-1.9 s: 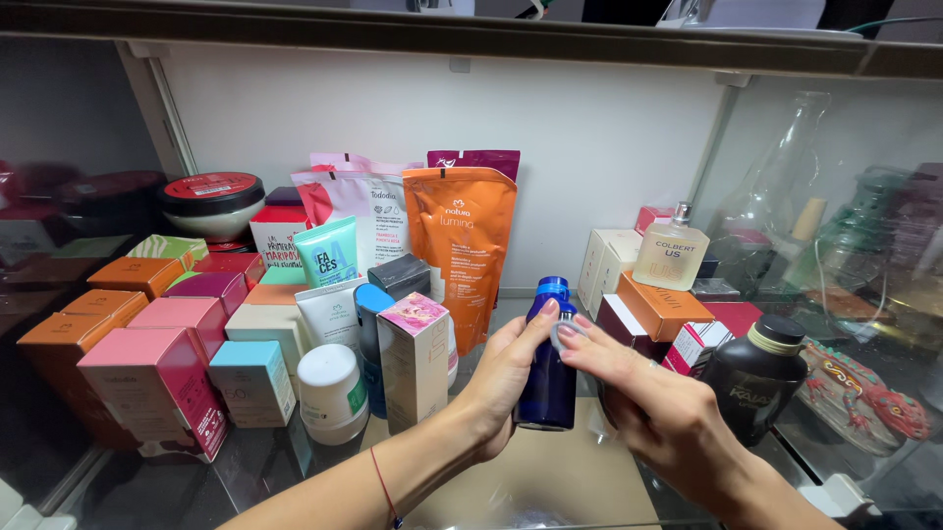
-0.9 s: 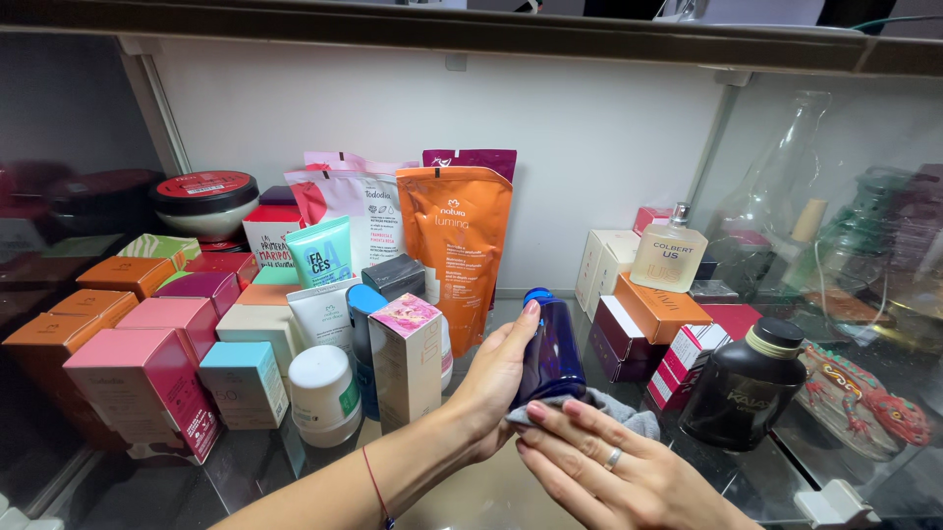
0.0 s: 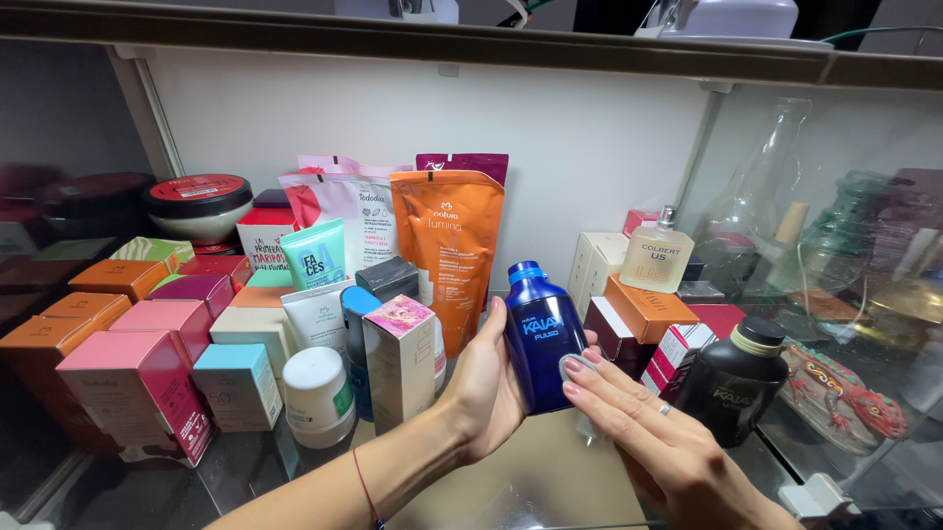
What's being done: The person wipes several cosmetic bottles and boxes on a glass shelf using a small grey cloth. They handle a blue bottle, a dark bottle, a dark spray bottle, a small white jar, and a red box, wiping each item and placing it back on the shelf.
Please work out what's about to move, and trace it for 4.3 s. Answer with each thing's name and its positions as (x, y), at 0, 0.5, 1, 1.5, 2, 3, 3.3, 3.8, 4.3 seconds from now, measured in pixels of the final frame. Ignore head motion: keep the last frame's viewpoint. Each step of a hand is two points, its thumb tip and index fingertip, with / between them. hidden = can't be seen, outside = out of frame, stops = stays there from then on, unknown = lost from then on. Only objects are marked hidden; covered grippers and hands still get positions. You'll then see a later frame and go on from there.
blue Kaiak perfume bottle: (544, 342) (557, 358) (547, 337) (548, 341) (540, 332) (541, 278) (541, 279) (534, 278) (549, 266)
small grey cloth: (578, 377) (567, 385) (558, 393) (585, 377) (609, 362) (576, 316) (575, 316) hidden hidden
left hand: (495, 296)/(581, 313) (529, 305)/(583, 309) (509, 297)/(561, 306) (525, 302)/(526, 294) (506, 292)/(499, 286) (502, 296)/(494, 309) (504, 295)/(496, 310) (506, 296)/(493, 312) (510, 299)/(496, 317)
right hand: (608, 435)/(573, 388) (621, 363)/(548, 316) (582, 448)/(516, 425) (562, 284)/(588, 247) (519, 303)/(529, 277) (529, 262)/(569, 232) (527, 261)/(569, 233) (543, 263)/(557, 209) (541, 316)/(522, 284)

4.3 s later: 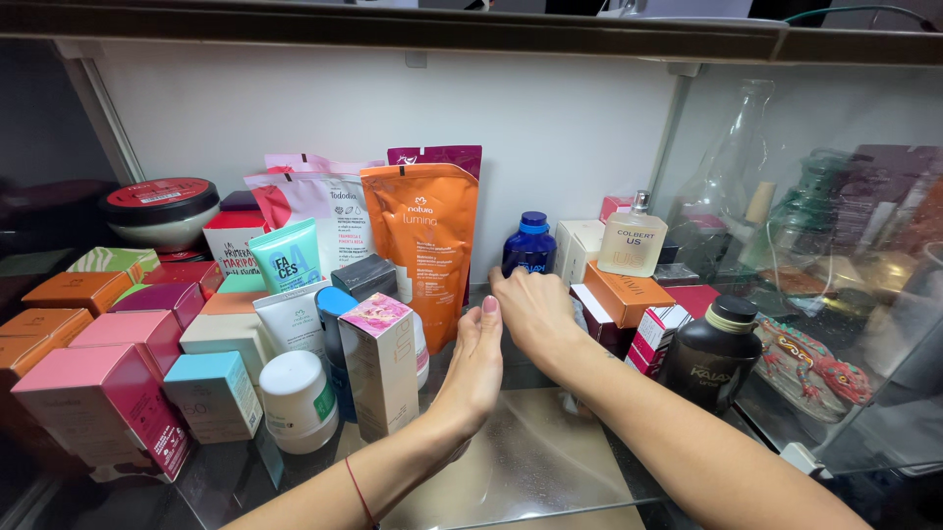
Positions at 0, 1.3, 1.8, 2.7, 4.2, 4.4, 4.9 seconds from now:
black Kaiak perfume bottle: (710, 361) (710, 361) (713, 368) (527, 344) (529, 328) (522, 323) (517, 310)
small grey cloth: hidden (776, 374) hidden hidden (637, 348) (627, 324) (583, 302)
left hand: (489, 290)/(478, 309) (487, 298)/(487, 300) (490, 301)/(499, 304) (562, 387)/(547, 329) (560, 353)/(550, 312) (552, 347)/(540, 308) (533, 338)/(522, 294)
right hand: (524, 306)/(503, 274) (710, 319)/(722, 284) (694, 367)/(726, 303) (513, 352)/(532, 287) (584, 249)/(577, 272) (612, 249)/(594, 237) (577, 276)/(584, 285)

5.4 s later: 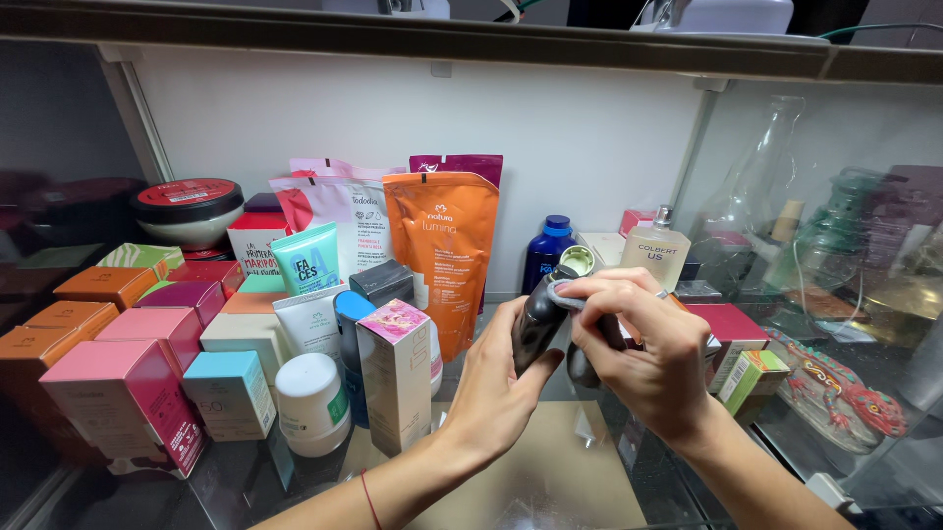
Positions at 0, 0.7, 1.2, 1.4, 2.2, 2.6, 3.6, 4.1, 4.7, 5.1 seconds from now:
black Kaiak perfume bottle: (538, 324) (544, 321) (547, 326) (549, 326) (545, 328) (550, 342) (550, 335) (559, 344) (549, 350) (574, 360)
small grey cloth: (588, 350) (627, 326) (632, 309) (634, 306) (637, 320) (637, 314) (620, 333) (619, 338) (578, 296) (595, 310)
left hand: (554, 354)/(547, 304) (568, 353)/(560, 321) (543, 358)/(546, 303) (538, 359)/(543, 305) (506, 374)/(536, 299) (510, 379)/(546, 312) (582, 357)/(573, 308) (587, 369)/(579, 314) (575, 374)/(558, 349) (588, 400)/(582, 358)
right hand: (585, 305)/(585, 331) (641, 272)/(644, 291) (620, 273)/(602, 290) (618, 285)/(612, 300) (622, 298)/(598, 313) (623, 299)/(623, 313) (609, 281)/(624, 258) (611, 278)/(583, 269) (572, 319)/(545, 304) (611, 283)/(584, 306)

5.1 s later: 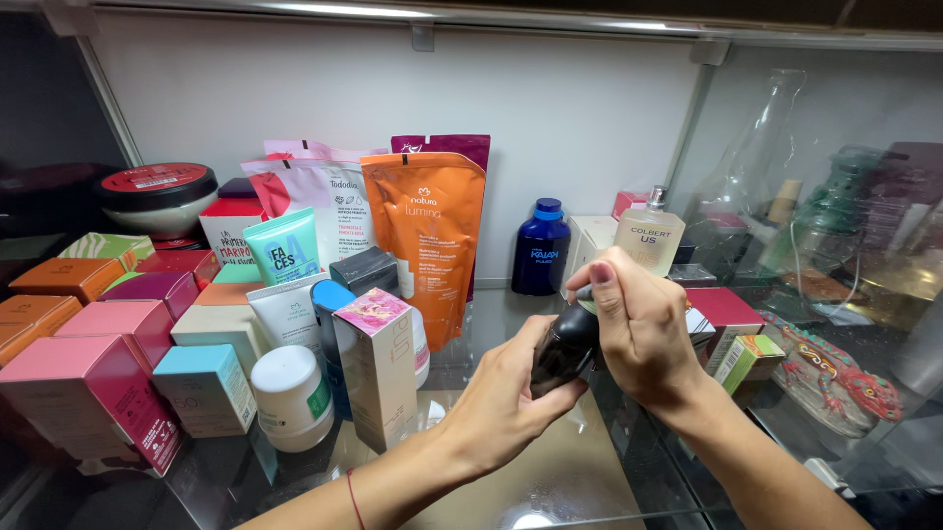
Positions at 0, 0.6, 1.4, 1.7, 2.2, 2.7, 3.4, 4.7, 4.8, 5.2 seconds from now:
black Kaiak perfume bottle: (564, 347) (551, 333) (541, 339) (548, 361) (533, 327) (527, 347) (536, 339) (529, 320) (528, 322) (530, 335)
small grey cloth: (585, 296) (597, 337) (591, 315) (540, 288) (587, 340) (582, 355) (582, 347) (532, 339) (534, 362) (527, 281)
left hand: (578, 388)/(573, 345) (579, 362)/(571, 311) (507, 296)/(562, 287) (534, 321)/(563, 314) (502, 290)/(531, 281) (500, 288)/(525, 289) (529, 296)/(565, 343) (489, 281)/(571, 316) (487, 280)/(564, 308) (496, 280)/(571, 293)
right hand: (602, 268)/(574, 291) (595, 270)/(562, 243) (560, 284)/(554, 279) (546, 312)/(532, 309) (568, 273)/(564, 268) (551, 298)/(551, 288) (562, 289)/(560, 290) (572, 402)/(527, 374) (590, 415)/(531, 400) (583, 339)/(524, 307)

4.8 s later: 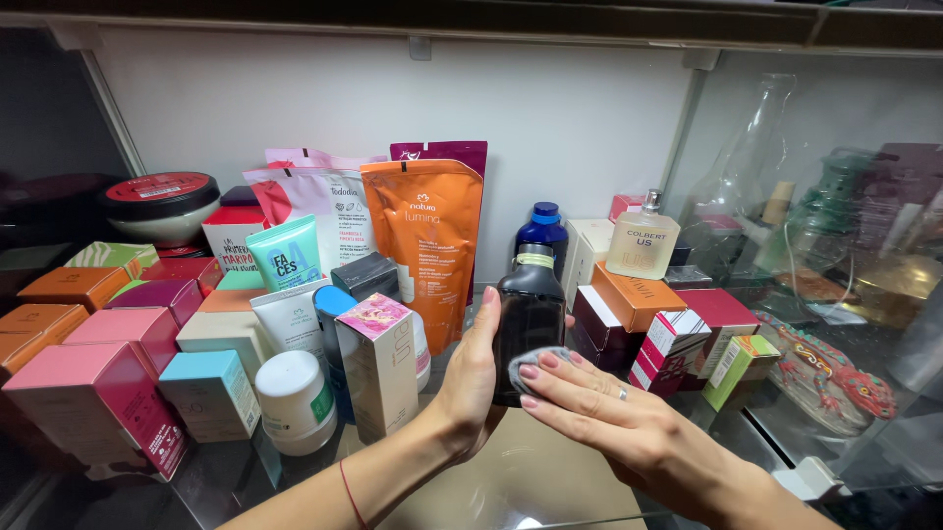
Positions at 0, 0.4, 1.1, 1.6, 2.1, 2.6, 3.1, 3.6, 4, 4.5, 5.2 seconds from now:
black Kaiak perfume bottle: (528, 327) (530, 339) (524, 346) (535, 349) (527, 332) (541, 331) (536, 322) (537, 339) (530, 323) (529, 327) (536, 312)
small grey cloth: (533, 367) (526, 286) (539, 331) (532, 310) (535, 386) (540, 286) (529, 368) (539, 296) (571, 390) (621, 376) (584, 339)
left hand: (486, 286)/(563, 312) (496, 286)/(570, 298) (531, 296)/(558, 330) (512, 299)/(530, 300) (491, 280)/(548, 322) (495, 293)/(545, 288) (461, 281)/(533, 267) (463, 286)/(537, 273) (516, 294)/(535, 311) (514, 303)/(543, 304) (562, 357)/(536, 290)
right hand: (589, 418)/(531, 404) (581, 343)/(523, 312) (592, 399)/(548, 360) (593, 371)/(535, 338) (598, 444)/(532, 427) (592, 340)/(536, 303) (598, 421)/(515, 407) (562, 360)/(507, 329) (549, 458)/(506, 427) (605, 432)/(564, 408) (519, 317)/(525, 243)

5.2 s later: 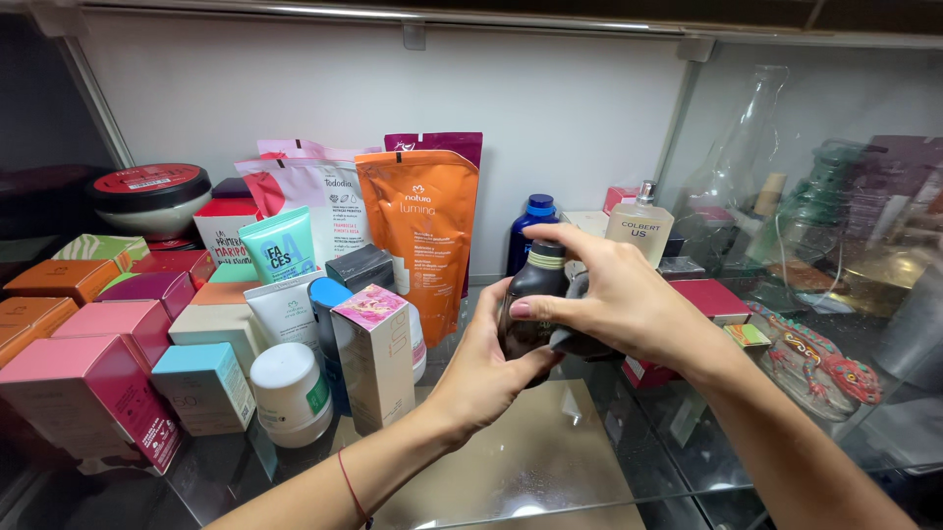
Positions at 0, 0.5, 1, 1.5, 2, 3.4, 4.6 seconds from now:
black Kaiak perfume bottle: (532, 305) (531, 273) (535, 267) (537, 263) (540, 263) (552, 256) (552, 256)
small grey cloth: (581, 331) (565, 286) (550, 273) (551, 271) (553, 270) (537, 328) (488, 394)
left hand: (559, 350)/(532, 283) (550, 359)/(477, 288) (554, 386)/(490, 305) (556, 389)/(496, 307) (562, 384)/(503, 305) (555, 370)/(500, 291) (365, 383)/(381, 290)
right hand: (516, 310)/(521, 236) (517, 279)/(530, 233) (517, 266)/(536, 226) (520, 261)/(538, 226) (525, 262)/(544, 219) (516, 287)/(515, 291) (425, 434)/(433, 368)

